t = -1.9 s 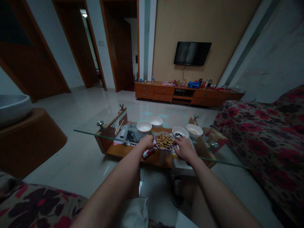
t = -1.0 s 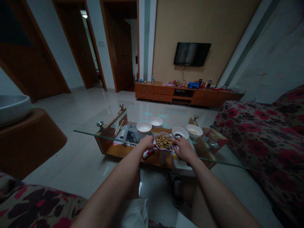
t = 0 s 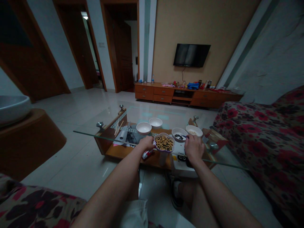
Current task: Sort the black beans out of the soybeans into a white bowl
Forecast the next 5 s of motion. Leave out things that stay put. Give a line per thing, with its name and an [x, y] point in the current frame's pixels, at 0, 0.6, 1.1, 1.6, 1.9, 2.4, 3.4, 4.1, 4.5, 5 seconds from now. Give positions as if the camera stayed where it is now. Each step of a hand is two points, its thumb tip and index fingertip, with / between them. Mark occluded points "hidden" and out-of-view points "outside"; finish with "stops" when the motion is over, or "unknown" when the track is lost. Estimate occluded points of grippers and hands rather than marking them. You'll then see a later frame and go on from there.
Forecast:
small purple spoon: [184, 137] [173, 145] [173, 146] [173, 146] [173, 146] [179, 138] [171, 143] stops
right hand: [187, 138]/[187, 137] [176, 145]/[175, 145] [175, 146]/[174, 146] [175, 146]/[174, 146] [175, 146]/[174, 146] [180, 140]/[179, 140] [174, 145]/[173, 144] stops

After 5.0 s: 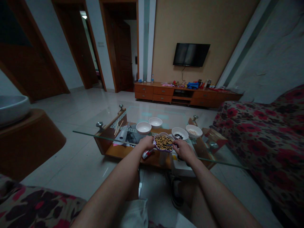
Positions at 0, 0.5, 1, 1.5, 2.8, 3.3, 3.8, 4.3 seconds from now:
small purple spoon: [171, 144] [176, 139] [184, 136] [173, 141] [175, 140] [174, 140] [169, 141] [168, 142]
right hand: [173, 145]/[172, 145] [178, 140]/[176, 139] [186, 136]/[185, 136] [175, 142]/[174, 142] [178, 142]/[177, 142] [177, 142]/[176, 142] [171, 143]/[170, 143] [171, 143]/[169, 143]

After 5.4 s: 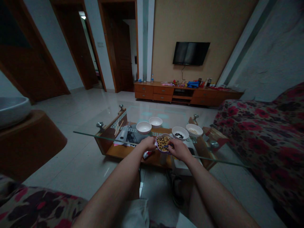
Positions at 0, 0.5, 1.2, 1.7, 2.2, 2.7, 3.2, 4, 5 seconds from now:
small purple spoon: [167, 145] [168, 145] [164, 144] [164, 145] [164, 145] [164, 145] [164, 145] [183, 135] [171, 141]
right hand: [169, 146]/[169, 146] [170, 146]/[169, 146] [167, 146]/[166, 145] [166, 146]/[165, 146] [167, 146]/[165, 145] [167, 146]/[165, 145] [166, 146]/[164, 145] [186, 136]/[184, 135] [172, 141]/[172, 141]

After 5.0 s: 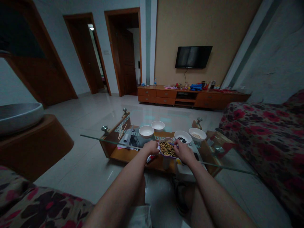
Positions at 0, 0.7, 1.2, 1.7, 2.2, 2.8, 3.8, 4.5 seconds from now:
small purple spoon: [173, 145] [164, 143] [164, 144] [164, 144] [164, 143] [182, 140] [178, 143] [176, 145]
right hand: [175, 146]/[175, 145] [166, 143]/[167, 142] [166, 144]/[166, 143] [166, 144]/[166, 143] [166, 144]/[165, 143] [183, 141]/[184, 141] [179, 145]/[180, 145] [178, 146]/[179, 146]

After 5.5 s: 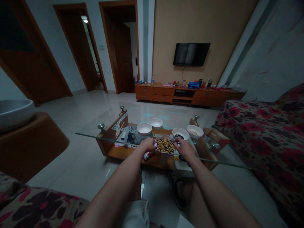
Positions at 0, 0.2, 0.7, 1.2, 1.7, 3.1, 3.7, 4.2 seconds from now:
small purple spoon: [173, 142] [174, 141] [173, 141] [175, 139] [181, 137] [175, 139] stops
right hand: [176, 143]/[176, 143] [176, 143]/[176, 142] [175, 143]/[176, 142] [177, 140]/[178, 139] [182, 138]/[183, 137] [178, 141]/[178, 142] stops

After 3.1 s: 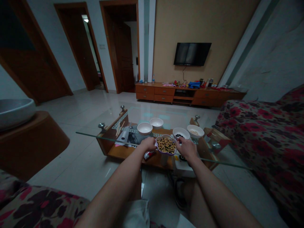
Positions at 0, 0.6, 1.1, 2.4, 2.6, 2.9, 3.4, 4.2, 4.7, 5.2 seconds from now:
small purple spoon: [175, 139] [176, 140] [175, 141] [176, 141] [177, 139] [183, 136] [181, 135] [174, 141] [172, 144] [171, 144]
right hand: [179, 141]/[178, 142] [178, 142]/[179, 143] [179, 142]/[179, 143] [178, 142]/[178, 143] [180, 140]/[180, 140] [185, 137]/[185, 137] [183, 137]/[183, 137] [175, 142]/[176, 141] [173, 145]/[173, 145] [172, 145]/[172, 145]

